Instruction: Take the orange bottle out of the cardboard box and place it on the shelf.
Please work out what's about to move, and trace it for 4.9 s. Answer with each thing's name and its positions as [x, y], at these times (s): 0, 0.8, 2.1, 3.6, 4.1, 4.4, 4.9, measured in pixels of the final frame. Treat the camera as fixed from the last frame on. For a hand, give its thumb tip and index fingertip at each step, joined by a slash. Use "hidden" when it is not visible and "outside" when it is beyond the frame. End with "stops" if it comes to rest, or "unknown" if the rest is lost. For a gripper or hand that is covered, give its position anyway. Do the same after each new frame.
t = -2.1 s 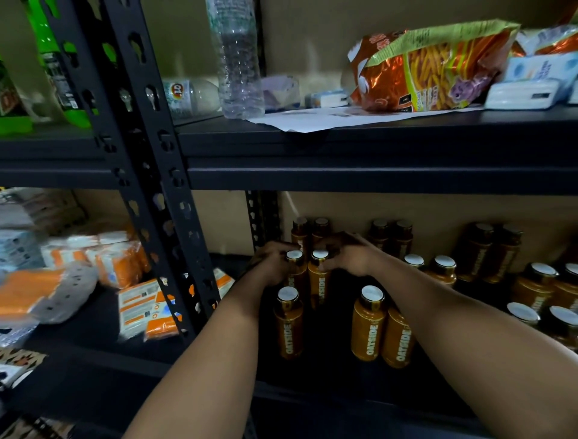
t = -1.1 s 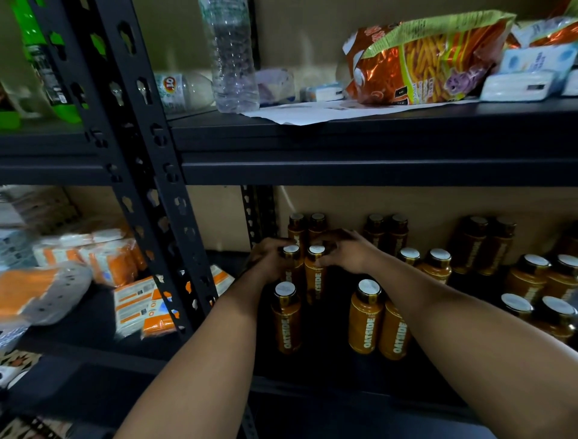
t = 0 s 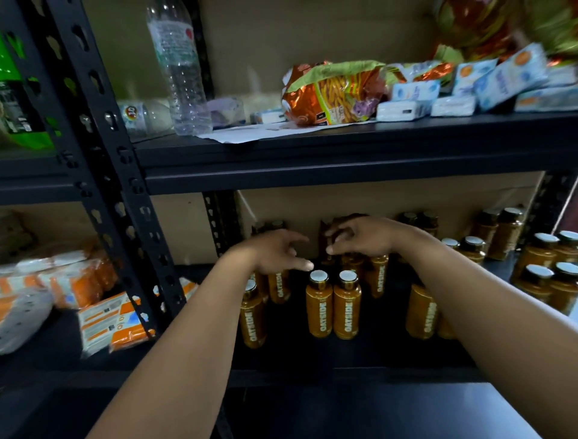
amber Oatside bottle: [320, 306] [322, 307] [338, 312] stops
amber Oatside bottle: [347, 306] [348, 308] [365, 314] [368, 314] [367, 314] [368, 309] [368, 309]
left hand: [314, 263]/[310, 236] [326, 292]/[328, 264] [340, 297]/[343, 266] [341, 300]/[348, 269] [339, 298]/[347, 270] [343, 277]/[340, 255] [356, 255]/[356, 235]
right hand: [326, 249]/[328, 235] [352, 296]/[343, 269] [369, 299]/[359, 271] [372, 298]/[360, 272] [370, 298]/[359, 269] [370, 282]/[363, 257] [382, 245]/[387, 241]

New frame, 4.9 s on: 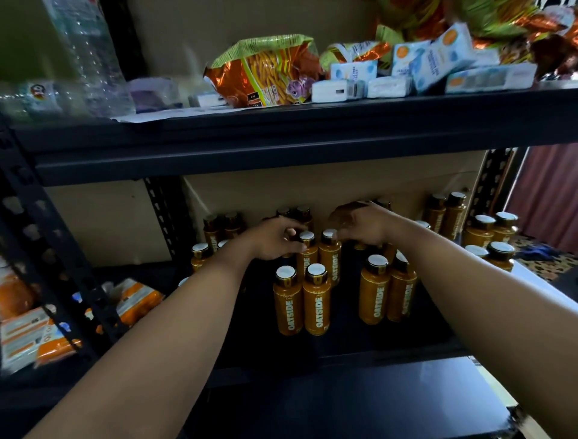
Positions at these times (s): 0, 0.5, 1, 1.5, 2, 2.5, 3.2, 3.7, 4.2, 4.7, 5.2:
amber Oatside bottle: [307, 253] [306, 254] [293, 256] [288, 256] stops
amber Oatside bottle: [330, 256] [329, 256] [315, 254] [310, 254] stops
amber Oatside bottle: [374, 291] [374, 291] [374, 291] [374, 291] [374, 291] [374, 291] [374, 291] [373, 292] [373, 293] [382, 292] [391, 291]
amber Oatside bottle: [402, 290] [402, 290] [402, 290] [402, 290] [402, 290] [402, 290] [402, 290] [423, 291] [415, 291] [427, 291] [435, 290]
left hand: [305, 245]/[307, 224] [309, 244]/[311, 228] [293, 243]/[289, 226] [289, 244]/[282, 225] [289, 245]/[281, 226] [294, 227]/[291, 212] [390, 265]/[387, 236] [383, 277]/[384, 249] [383, 277]/[384, 248] [395, 278]/[396, 248] [407, 277]/[407, 248]
right hand: [331, 233]/[337, 229] [330, 244]/[327, 230] [314, 245]/[311, 234] [307, 247]/[306, 232] [308, 246]/[306, 231] [330, 226]/[334, 224] [409, 270]/[393, 244] [407, 276]/[393, 249] [407, 277]/[396, 248] [419, 275]/[405, 248] [430, 274]/[415, 247]

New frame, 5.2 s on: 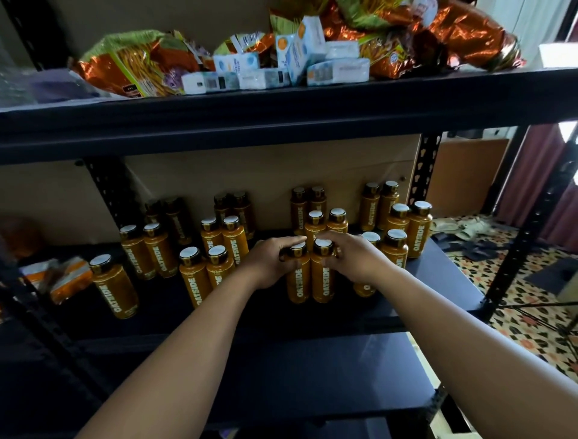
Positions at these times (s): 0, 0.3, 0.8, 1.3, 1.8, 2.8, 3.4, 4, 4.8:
amber Oatside bottle: [315, 226] [315, 226] [315, 226] [315, 226] [315, 226] [316, 233] [302, 232] stops
amber Oatside bottle: [337, 222] [337, 222] [337, 222] [337, 222] [337, 222] [337, 231] [323, 229] stops
left hand: [300, 260]/[306, 233] [303, 261]/[311, 233] [304, 261]/[311, 233] [304, 261]/[311, 233] [309, 254]/[310, 224] [313, 225]/[318, 206] [300, 225]/[302, 207] [298, 226]/[303, 206] [311, 195]/[308, 175]
right hand: [323, 257]/[316, 233] [325, 258]/[320, 232] [327, 258]/[321, 234] [327, 256]/[323, 235] [322, 253]/[324, 227] [338, 226]/[333, 210] [322, 225]/[320, 213] [321, 224]/[317, 209] [356, 202]/[352, 191]

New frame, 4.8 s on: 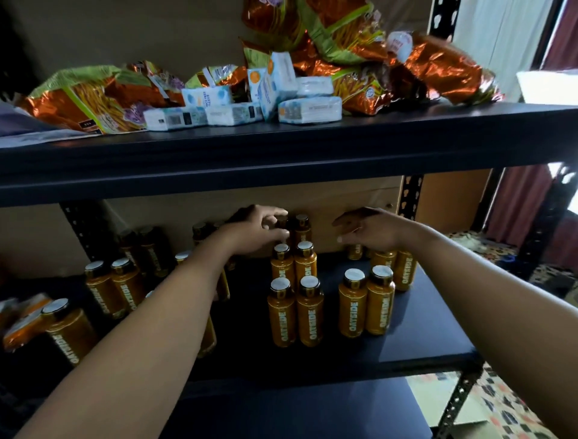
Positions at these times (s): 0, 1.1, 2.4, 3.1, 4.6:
amber Oatside bottle: [352, 304] [352, 304] [380, 307] [390, 306] [389, 302]
amber Oatside bottle: [379, 301] [395, 303] [417, 306] [428, 307] [418, 301]
left hand: [289, 230]/[287, 208] [357, 287]/[358, 266] [382, 300]/[389, 266] [395, 299]/[396, 265] [398, 254]/[384, 241]
right hand: [337, 237]/[334, 224] [383, 293]/[378, 272] [411, 297]/[403, 266] [424, 297]/[419, 267] [436, 251]/[428, 242]

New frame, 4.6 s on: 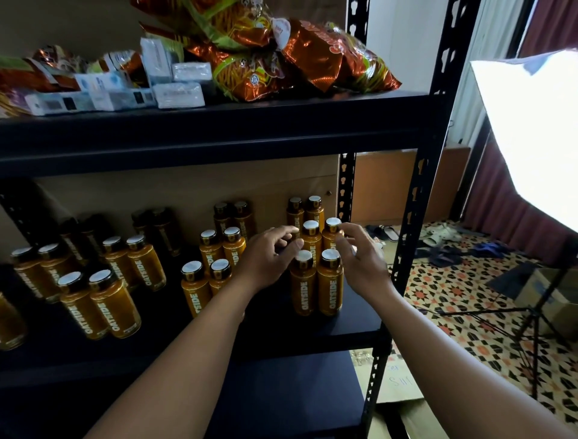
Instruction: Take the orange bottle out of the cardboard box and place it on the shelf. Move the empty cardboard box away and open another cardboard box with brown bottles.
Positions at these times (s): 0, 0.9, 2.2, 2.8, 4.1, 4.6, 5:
amber Oatside bottle: [311, 238] [310, 240] [298, 239] [292, 242] hidden hidden hidden
amber Oatside bottle: [331, 234] [330, 238] [319, 239] [315, 240] hidden hidden hidden
left hand: [300, 238]/[295, 226] [309, 234]/[308, 216] [298, 231]/[295, 213] [288, 219]/[287, 208] outside outside outside
right hand: [339, 235]/[337, 227] [325, 228]/[329, 215] [313, 222]/[320, 207] [305, 211]/[308, 211] outside outside outside

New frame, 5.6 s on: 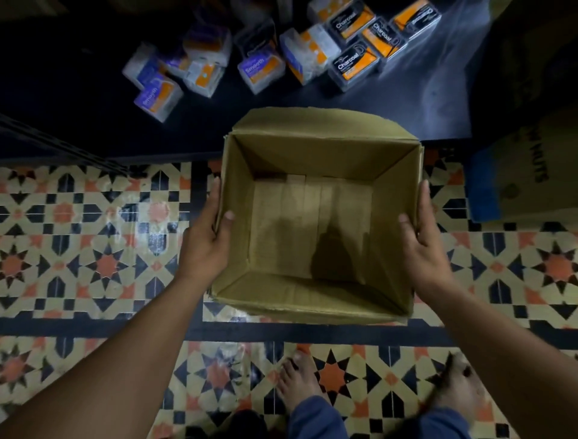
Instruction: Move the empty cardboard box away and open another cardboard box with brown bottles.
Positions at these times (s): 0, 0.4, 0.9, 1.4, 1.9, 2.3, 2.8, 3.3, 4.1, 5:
empty open cardboard box: [316, 222] [447, 248] outside outside outside outside outside outside outside outside
cardboard box with blue tape and handwriting: [528, 136] [528, 136] [528, 136] [528, 136] [528, 136] [528, 136] [528, 136] [528, 136] [528, 136] outside
left hand: [230, 208]/[213, 175] [327, 211]/[310, 151] unknown
right hand: [403, 212]/[429, 174] outside unknown

